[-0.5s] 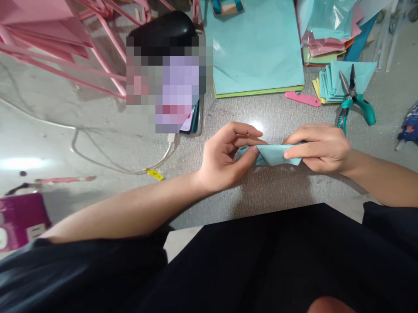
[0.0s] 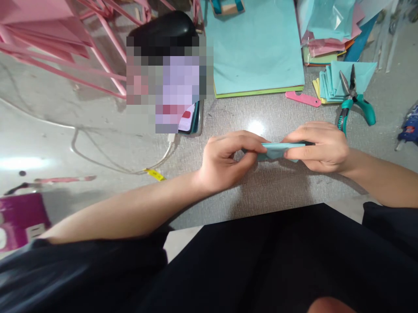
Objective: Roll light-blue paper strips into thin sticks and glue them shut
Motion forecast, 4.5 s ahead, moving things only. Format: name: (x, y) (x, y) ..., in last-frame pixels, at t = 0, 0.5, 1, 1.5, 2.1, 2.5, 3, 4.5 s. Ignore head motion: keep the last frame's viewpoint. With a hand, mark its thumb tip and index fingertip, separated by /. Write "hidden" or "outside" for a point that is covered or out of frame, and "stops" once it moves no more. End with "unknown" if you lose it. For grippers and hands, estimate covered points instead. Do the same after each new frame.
folded light-blue paper: (276, 151) (281, 158) (275, 152) (273, 154) (274, 157) (275, 147) (284, 143) (274, 150)
left hand: (254, 150)/(266, 156) (252, 153)/(265, 160) (252, 156)/(267, 162) (269, 157)/(269, 155) (262, 156)/(272, 158) (252, 144)/(267, 144) (261, 154)/(267, 150) (276, 165)/(271, 157)
right hand: (295, 150)/(282, 160) (302, 167)/(282, 151) (276, 151)/(277, 151) (274, 157)/(276, 158) (273, 162)/(279, 163) (286, 143)/(289, 147) (279, 146)/(290, 142) (272, 163)/(276, 127)

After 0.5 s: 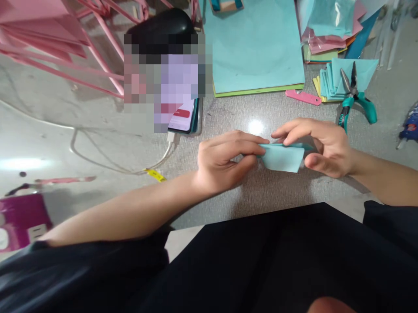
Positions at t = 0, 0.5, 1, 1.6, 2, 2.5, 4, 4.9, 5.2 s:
folded light-blue paper: (281, 157) (276, 151) (273, 153) (274, 157) (276, 147) (284, 142) (275, 150) (267, 160) (266, 150)
left hand: (252, 153)/(266, 159) (252, 156)/(267, 161) (269, 156)/(269, 154) (263, 156)/(273, 158) (253, 143)/(267, 144) (262, 154)/(268, 149) (277, 165)/(272, 157) (273, 172)/(270, 154) (266, 159)/(264, 159)
right hand: (303, 166)/(283, 150) (277, 150)/(277, 151) (275, 156)/(276, 158) (273, 162)/(279, 162) (287, 142)/(290, 146) (279, 146)/(290, 141) (273, 162)/(277, 126) (276, 156)/(281, 148) (277, 155)/(283, 149)

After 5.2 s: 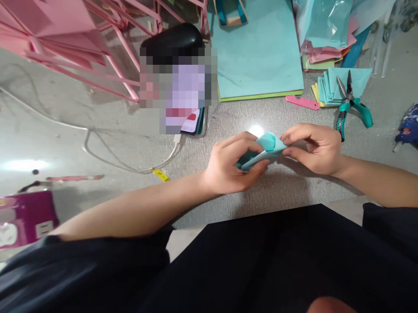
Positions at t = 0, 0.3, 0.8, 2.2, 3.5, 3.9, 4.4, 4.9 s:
folded light-blue paper: (266, 150) (265, 149) (265, 155) (269, 170) (265, 176) (265, 175) (265, 170) (266, 170)
left hand: (266, 160)/(264, 159) (262, 157)/(264, 153) (268, 162)/(268, 153) (256, 158)/(272, 163) (271, 165)/(265, 168) (271, 163)/(276, 149) (268, 156)/(271, 151) (266, 149)/(268, 157)
right hand: (277, 156)/(282, 150) (278, 155)/(274, 156) (278, 152)/(274, 154) (280, 154)/(273, 160) (274, 165)/(272, 170) (273, 165)/(272, 168) (267, 155)/(272, 154) (266, 153)/(282, 156)

